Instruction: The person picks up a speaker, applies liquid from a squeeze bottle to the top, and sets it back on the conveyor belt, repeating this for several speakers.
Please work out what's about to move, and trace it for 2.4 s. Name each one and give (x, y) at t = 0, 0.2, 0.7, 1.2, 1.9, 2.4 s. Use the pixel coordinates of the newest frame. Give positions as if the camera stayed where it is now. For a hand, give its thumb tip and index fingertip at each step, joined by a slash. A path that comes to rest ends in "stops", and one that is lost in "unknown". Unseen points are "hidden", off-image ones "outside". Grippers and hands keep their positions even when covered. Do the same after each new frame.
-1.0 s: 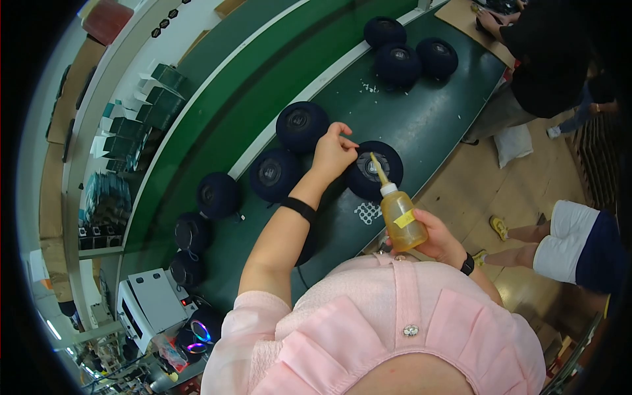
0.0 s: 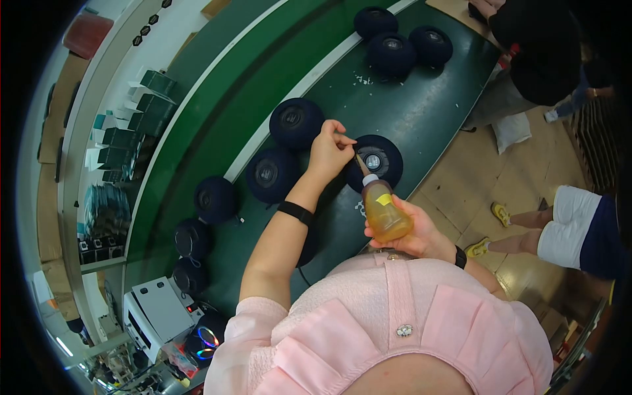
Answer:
left hand: (349, 147)/(341, 131) (350, 147)/(341, 131) (348, 150)/(338, 136) (361, 140)/(367, 131) (356, 148)/(348, 133) (357, 149)/(348, 133)

